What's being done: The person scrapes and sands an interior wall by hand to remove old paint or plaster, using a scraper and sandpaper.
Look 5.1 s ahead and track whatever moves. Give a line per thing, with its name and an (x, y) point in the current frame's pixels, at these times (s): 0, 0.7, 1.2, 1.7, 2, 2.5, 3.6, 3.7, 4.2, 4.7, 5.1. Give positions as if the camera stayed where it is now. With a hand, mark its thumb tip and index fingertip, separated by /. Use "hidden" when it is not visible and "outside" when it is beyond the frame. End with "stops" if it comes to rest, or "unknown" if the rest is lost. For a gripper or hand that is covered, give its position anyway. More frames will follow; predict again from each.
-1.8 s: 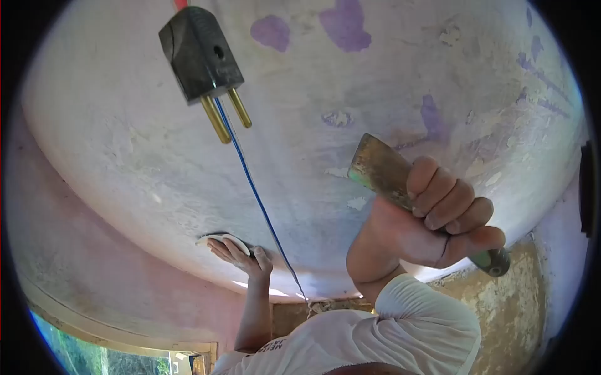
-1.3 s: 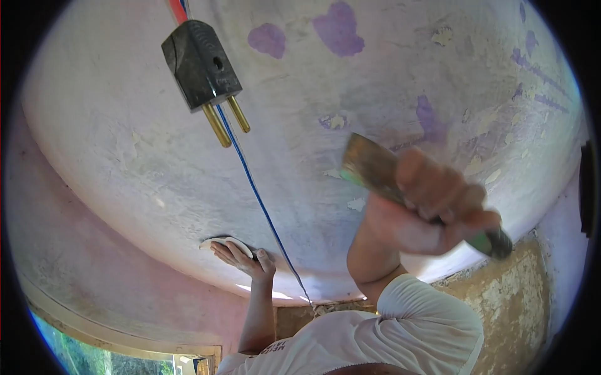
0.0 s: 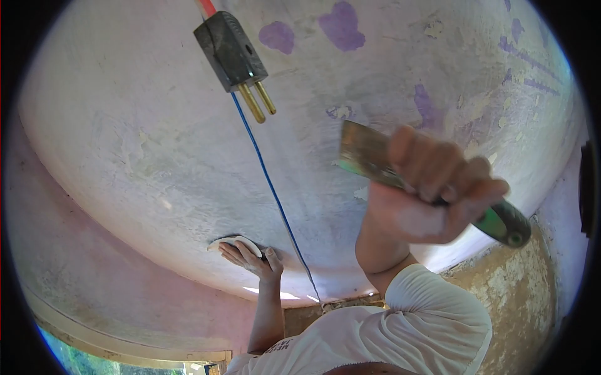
scraper with green and black handle: (432, 186) (432, 174) (430, 176) (427, 169) (431, 170) (426, 175) (451, 173) (468, 181) (464, 180) (456, 183) (477, 185)
piece of sandpaper: (238, 245) (236, 244) (238, 244) (239, 244) (239, 245) (236, 244) (271, 311) (282, 315) (303, 310) (296, 311) (311, 301)
left hand: (266, 249)/(234, 240) (266, 251)/(234, 241) (267, 252)/(235, 241) (267, 253)/(236, 241) (268, 253)/(236, 241) (263, 251)/(235, 240) (300, 331)/(254, 323) (311, 337)/(264, 326) (326, 334)/(292, 328) (312, 337)/(280, 321) (324, 325)/(291, 309)
right hand: (498, 188)/(450, 198) (501, 195)/(453, 200) (505, 201)/(453, 205) (496, 181)/(444, 186) (500, 188)/(451, 196) (495, 192)/(445, 200) (486, 167)/(433, 175) (501, 168)/(445, 174) (479, 175)/(441, 178) (483, 172)/(429, 185) (497, 159)/(443, 178)

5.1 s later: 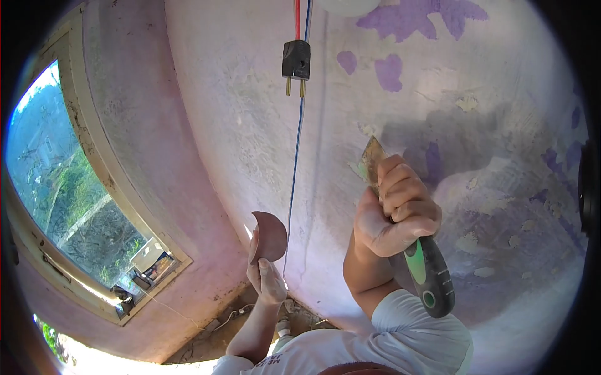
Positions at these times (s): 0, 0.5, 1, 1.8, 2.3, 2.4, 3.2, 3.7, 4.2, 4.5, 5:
scraper with green and black handle: (406, 223) (330, 294) (366, 301) (376, 269) (344, 208) (327, 183) (308, 134) (318, 130) (322, 124) (316, 108) (330, 103)
piece of sandpaper: (269, 237) (309, 299) (350, 305) (354, 290) (351, 285) (357, 286) (376, 282) stops
left hand: (260, 259)/(253, 232) (306, 286)/(315, 287) (364, 312)/(368, 300) (351, 266)/(354, 251) (322, 229)/(329, 193) (275, 218)/(269, 175) (307, 174)/(326, 155) (345, 165)/(324, 155) (370, 131)/(335, 146) (375, 120)/(335, 141) (382, 114)/(344, 130)
right hand: (423, 204)/(392, 206) (311, 298)/(325, 296) (358, 314)/(368, 297) (365, 297)/(362, 291) (365, 290)/(365, 289) (372, 292)/(373, 292) (388, 289)/(388, 288) stops

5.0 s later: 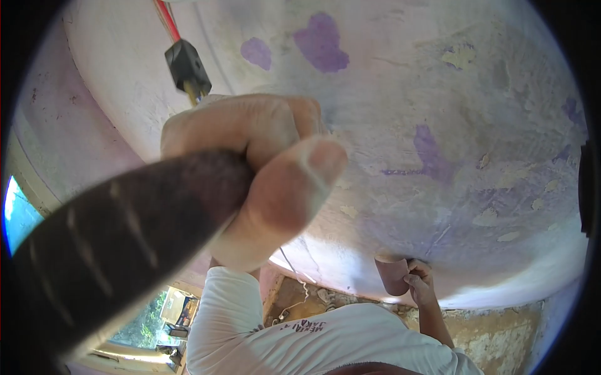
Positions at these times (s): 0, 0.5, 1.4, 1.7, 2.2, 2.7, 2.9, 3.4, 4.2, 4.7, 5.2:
scraper with green and black handle: (197, 197) (165, 193) (176, 247) (150, 246) (190, 206) (191, 206) (193, 209) (210, 192) (193, 203) (195, 201) (204, 195)
left hand: (304, 176)/(256, 210) (309, 128)/(295, 166) (272, 213)/(237, 235) (309, 171)/(261, 210) (163, 197)/(195, 224) (146, 203)/(178, 230) (160, 196)/(191, 220) (177, 189)/(201, 220) (173, 191)/(195, 217) (168, 191)/(193, 217) (176, 191)/(203, 215)

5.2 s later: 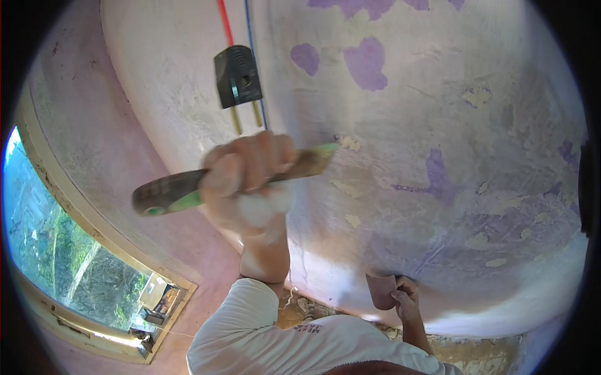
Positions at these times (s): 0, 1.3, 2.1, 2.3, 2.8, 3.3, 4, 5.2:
scraper with green and black handle: (237, 178) (219, 191) (230, 188) (216, 191) (222, 187) (220, 179) (226, 183) (351, 305)
piece of sandpaper: (381, 290) (381, 290) (381, 290) (381, 291) (380, 291) (380, 290) (382, 291) (382, 311)
left hand: (212, 168)/(228, 198) (197, 180)/(214, 209) (233, 181)/(242, 204) (221, 175)/(234, 204) (201, 175)/(222, 202) (191, 164)/(213, 195) (195, 176)/(220, 203) (369, 314)/(370, 313)
right hand: (394, 295)/(394, 292) (394, 294)/(394, 291) (393, 294)/(394, 293) (394, 294)/(395, 293) (394, 294)/(394, 292) (393, 295)/(394, 292) (393, 294)/(394, 292) (390, 310)/(390, 308)

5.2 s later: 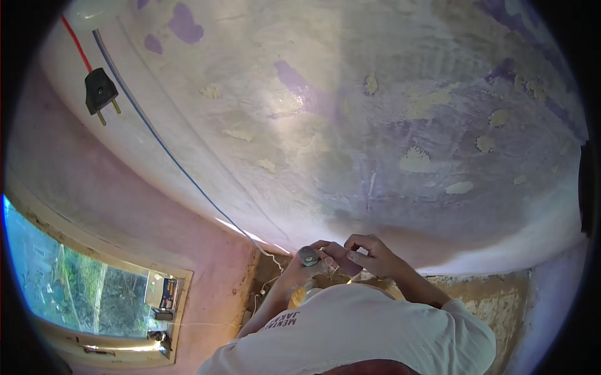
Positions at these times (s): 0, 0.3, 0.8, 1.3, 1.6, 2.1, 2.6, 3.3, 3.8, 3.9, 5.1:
scraper with green and black handle: (308, 256) (307, 257) (321, 263) (313, 245) (261, 243) (210, 210) (175, 130) (142, 113) (139, 97) (142, 103) (116, 90)
piece of sandpaper: (342, 259) (336, 254) (319, 246) (216, 221) (158, 202) (175, 166) stops
left hand: (329, 264)/(332, 263) (326, 261)/(327, 257) (322, 268)/(325, 256) (214, 231)/(178, 214) (161, 206)/(161, 209) (180, 169)/(174, 172) (179, 171)/(172, 170) (178, 173)/(171, 171) stops
right hand: (349, 256)/(350, 255) (344, 255)/(345, 245) (316, 271)/(319, 257) (302, 249)/(329, 228) (243, 252)/(269, 236) (176, 333)/(168, 262) (117, 189)/(133, 148) (96, 118)/(130, 112) (77, 86)/(128, 110) (79, 94)/(130, 115) (53, 88)/(96, 109)

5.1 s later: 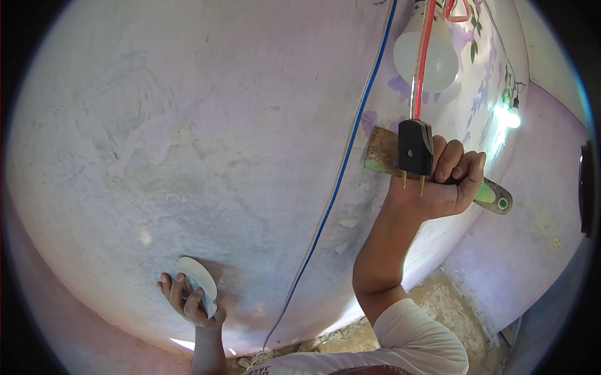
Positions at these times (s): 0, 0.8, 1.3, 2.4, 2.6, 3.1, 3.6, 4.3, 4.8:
scraper with green and black handle: (441, 172) (440, 174) (437, 174) (453, 178) (447, 170) (440, 173) (451, 181) (461, 181) (451, 167)
piece of sandpaper: (198, 282) (197, 280) (197, 281) (198, 282) (198, 282) (196, 281) (204, 295) (271, 372) outside
left hand: (201, 294)/(199, 290) (199, 292)/(198, 289) (201, 294)/(199, 289) (200, 294)/(199, 290) (201, 293)/(199, 290) (200, 290)/(200, 290) (219, 308)/(209, 301) (288, 371)/(268, 371) outside
right hand: (485, 157)/(460, 181) (485, 163)/(458, 183) (491, 167)/(462, 188) (501, 168)/(474, 187) (497, 163)/(472, 183) (480, 162)/(459, 181) (482, 169)/(454, 181) (479, 159)/(456, 174) (466, 138)/(447, 158)

